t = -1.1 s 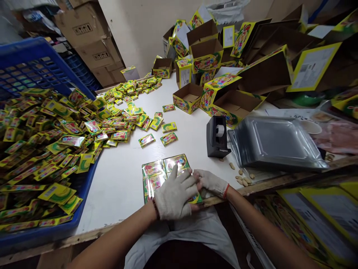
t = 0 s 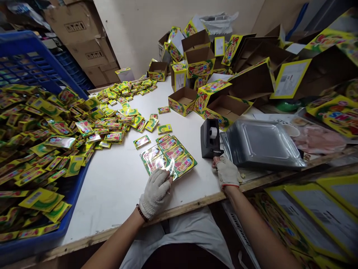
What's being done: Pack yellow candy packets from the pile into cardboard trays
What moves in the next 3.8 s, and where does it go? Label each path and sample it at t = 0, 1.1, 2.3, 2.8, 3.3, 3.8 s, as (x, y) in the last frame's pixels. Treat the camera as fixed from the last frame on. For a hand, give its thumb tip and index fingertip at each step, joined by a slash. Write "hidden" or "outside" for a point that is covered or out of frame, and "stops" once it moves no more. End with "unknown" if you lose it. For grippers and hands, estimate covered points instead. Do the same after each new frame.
left hand: (166, 183)/(174, 181) (175, 183)/(173, 180) (161, 192)/(165, 184) (167, 186)/(174, 178) (168, 186)/(173, 184) (168, 187)/(172, 182)
right hand: (213, 157)/(213, 162) (173, 182)/(177, 189) (188, 179)/(181, 171) (217, 148)/(217, 151) (212, 153)/(211, 160) (176, 180)/(181, 190)

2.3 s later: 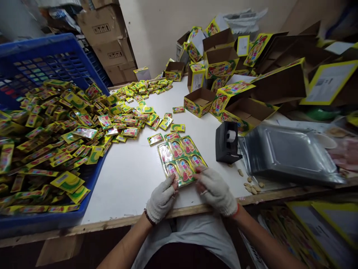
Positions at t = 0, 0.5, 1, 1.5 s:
left hand: (173, 189)/(179, 181) (180, 184)/(188, 177) (181, 184)/(186, 182) (181, 184)/(185, 180)
right hand: (202, 179)/(195, 171) (235, 151)/(235, 155) (228, 157)/(226, 163) (190, 178)/(194, 189)

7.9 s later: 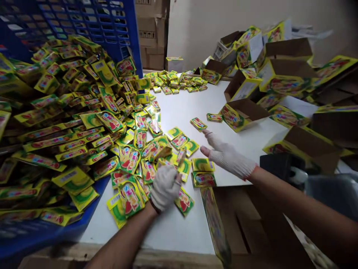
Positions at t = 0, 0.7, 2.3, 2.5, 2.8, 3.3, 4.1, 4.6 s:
open yellow cardboard tray: (249, 228) (267, 221) hidden hidden hidden hidden hidden hidden
stack of yellow candy packets: hidden hidden (200, 245) (187, 265) (181, 231) (186, 223) (181, 235) (176, 237)
left hand: (180, 175)/(178, 182) (174, 213)/(185, 198) (147, 260)/(161, 251) (161, 267)/(172, 255) (130, 202)/(128, 178) (152, 213)/(154, 212) (153, 220)/(147, 209) (108, 217)/(107, 209)

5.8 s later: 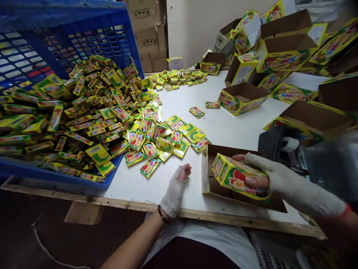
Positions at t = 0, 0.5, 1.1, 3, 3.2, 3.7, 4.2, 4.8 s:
stack of yellow candy packets: (239, 178) (225, 197) (220, 192) (219, 189) stops
stack of yellow candy packets: hidden hidden hidden (165, 152) (171, 191) (166, 203) (167, 188) (166, 195)
left hand: (181, 167)/(188, 164) (211, 188)/(202, 174) (157, 173)/(152, 163) (160, 153)/(166, 151) (170, 191)/(174, 186) (151, 159)/(154, 142) (162, 179)/(158, 174) (131, 165)/(133, 161)

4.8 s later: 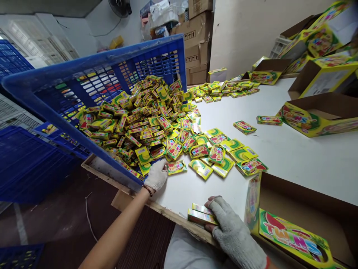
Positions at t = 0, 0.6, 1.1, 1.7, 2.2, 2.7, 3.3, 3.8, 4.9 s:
stack of yellow candy packets: (294, 239) (294, 239) (294, 239) (294, 239) (294, 239) (294, 239) (298, 246) (304, 254) (296, 256)
stack of yellow candy packets: (202, 215) (196, 206) (197, 212) (199, 209) (202, 206) (200, 207) (305, 218) (285, 221) (276, 217)
yellow candy packet: (252, 167) (252, 167) (252, 167) (252, 167) (252, 167) (252, 167) (252, 167) (252, 167) (270, 167)
left hand: (167, 171)/(169, 167) (188, 186)/(186, 181) (177, 171)/(179, 166) (199, 170)/(205, 170) (207, 186)/(203, 191) (187, 174)/(196, 176) outside/(310, 258) outside/(294, 218) outside/(303, 230)
right hand: (214, 223)/(203, 209) (207, 218)/(197, 203) (210, 223)/(198, 201) (208, 221)/(202, 195) (206, 222)/(211, 185) (202, 222)/(199, 190) (308, 210)/(291, 210) (276, 198)/(258, 190) (267, 163)/(270, 158)

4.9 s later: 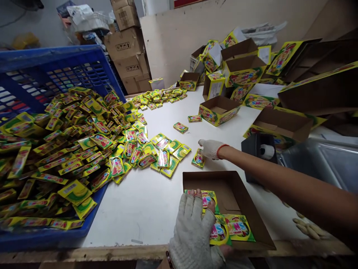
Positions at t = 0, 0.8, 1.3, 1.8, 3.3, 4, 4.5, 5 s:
stack of yellow candy packets: (213, 229) (211, 229) (209, 230) (202, 222) (202, 222) (202, 222) (202, 222) hidden
yellow candy packet: (199, 158) (230, 200) (219, 203) (224, 202) (224, 202) (224, 202) (224, 202) hidden
stack of yellow candy packets: hidden hidden hidden hidden (183, 158) (171, 167) (157, 170) (130, 200)
left hand: (235, 248)/(214, 204) (228, 244)/(212, 206) (222, 243)/(211, 207) (190, 191)/(190, 181) (165, 164)/(165, 162) (144, 167)/(142, 161) (148, 167)/(142, 165) (120, 195)/(121, 187)
right hand: (196, 155)/(199, 149) (239, 204)/(229, 198) (229, 212)/(213, 199) (191, 154)/(185, 155) (179, 163)/(178, 152) (177, 171)/(170, 162) (154, 171)/(152, 166) (139, 209)/(127, 188)

